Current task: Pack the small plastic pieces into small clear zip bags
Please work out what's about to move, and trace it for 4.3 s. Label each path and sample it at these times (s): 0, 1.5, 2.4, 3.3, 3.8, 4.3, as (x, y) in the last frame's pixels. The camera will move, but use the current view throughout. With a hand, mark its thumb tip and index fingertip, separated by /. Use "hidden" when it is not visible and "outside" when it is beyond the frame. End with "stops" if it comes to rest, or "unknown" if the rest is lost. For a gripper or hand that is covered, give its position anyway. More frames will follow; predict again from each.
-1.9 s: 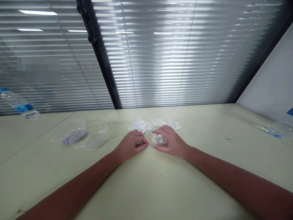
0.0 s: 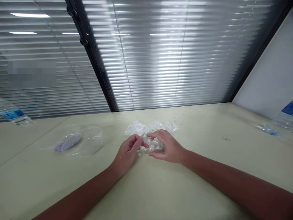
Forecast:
small clear zip bag: (154, 145) (160, 137) (158, 137) stops
small zip bag of white pieces: (171, 127) (176, 124) (183, 125) stops
left hand: (143, 138)/(144, 146) (137, 139)/(135, 129) (147, 154)/(156, 141) (143, 152)/(152, 138) (141, 152)/(146, 148) (143, 151)/(144, 151)
right hand: (150, 156)/(147, 138) (174, 126)/(176, 120) (155, 146)/(153, 128) (155, 143)/(154, 130) stops

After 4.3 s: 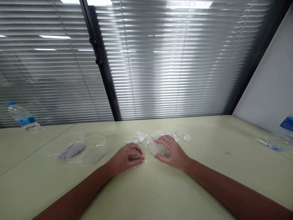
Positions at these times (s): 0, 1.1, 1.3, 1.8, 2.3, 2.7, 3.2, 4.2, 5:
small white plastic pieces: (144, 160) (145, 160) (142, 161) (145, 160) (146, 162) (148, 164) stops
left hand: (143, 161)/(144, 161) (144, 157)/(143, 160) (142, 152)/(141, 157) (145, 154)/(145, 158) (148, 160)/(147, 163) (149, 163)/(148, 167) stops
right hand: (156, 155)/(154, 142) (156, 156)/(154, 144) (156, 157)/(153, 144) (155, 159)/(152, 147) (155, 160)/(152, 148) stops

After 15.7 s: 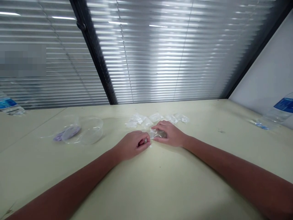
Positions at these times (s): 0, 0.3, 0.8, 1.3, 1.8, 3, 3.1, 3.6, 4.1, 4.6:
small clear zip bag: (158, 134) (158, 134) (158, 134) (158, 132) (158, 127) (159, 124) (159, 124) (158, 124) (159, 127) (158, 131)
left hand: (149, 143)/(146, 145) (149, 143)/(146, 145) (148, 143)/(146, 145) (148, 141)/(152, 126) (142, 134)/(140, 121) (139, 133)/(142, 124) (142, 135)/(144, 126) (142, 136)/(149, 127) (144, 141)/(155, 132) (143, 139)/(155, 131)
right hand: (155, 140)/(151, 130) (154, 140)/(151, 130) (154, 140)/(151, 130) (154, 136)/(152, 128) (156, 131)/(154, 122) (160, 128)/(157, 123) (160, 128)/(156, 123) (159, 128)/(156, 122) (161, 129)/(156, 125) (154, 141)/(151, 123)

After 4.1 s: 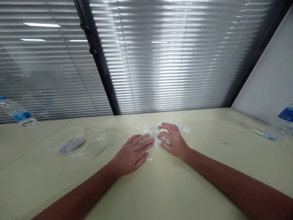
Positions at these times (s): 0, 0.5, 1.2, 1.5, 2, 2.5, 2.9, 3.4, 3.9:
small clear zip bag: (160, 139) (159, 143) (160, 145) (162, 142) (162, 141) (161, 142) (161, 142) (161, 141) (160, 146)
left hand: (146, 153)/(156, 144) (145, 151)/(156, 142) (146, 153)/(158, 144) (136, 139)/(138, 140) (140, 145)/(139, 142) (143, 148)/(139, 151) (149, 155)/(144, 154) (146, 151)/(144, 154) (146, 146)/(145, 150)
right hand: (163, 140)/(158, 137) (155, 154)/(153, 135) (155, 154)/(153, 137) (157, 147)/(155, 136) (156, 147)/(154, 135) (156, 148)/(154, 135) (156, 147)/(154, 135) (156, 148)/(154, 135) (155, 153)/(151, 140)

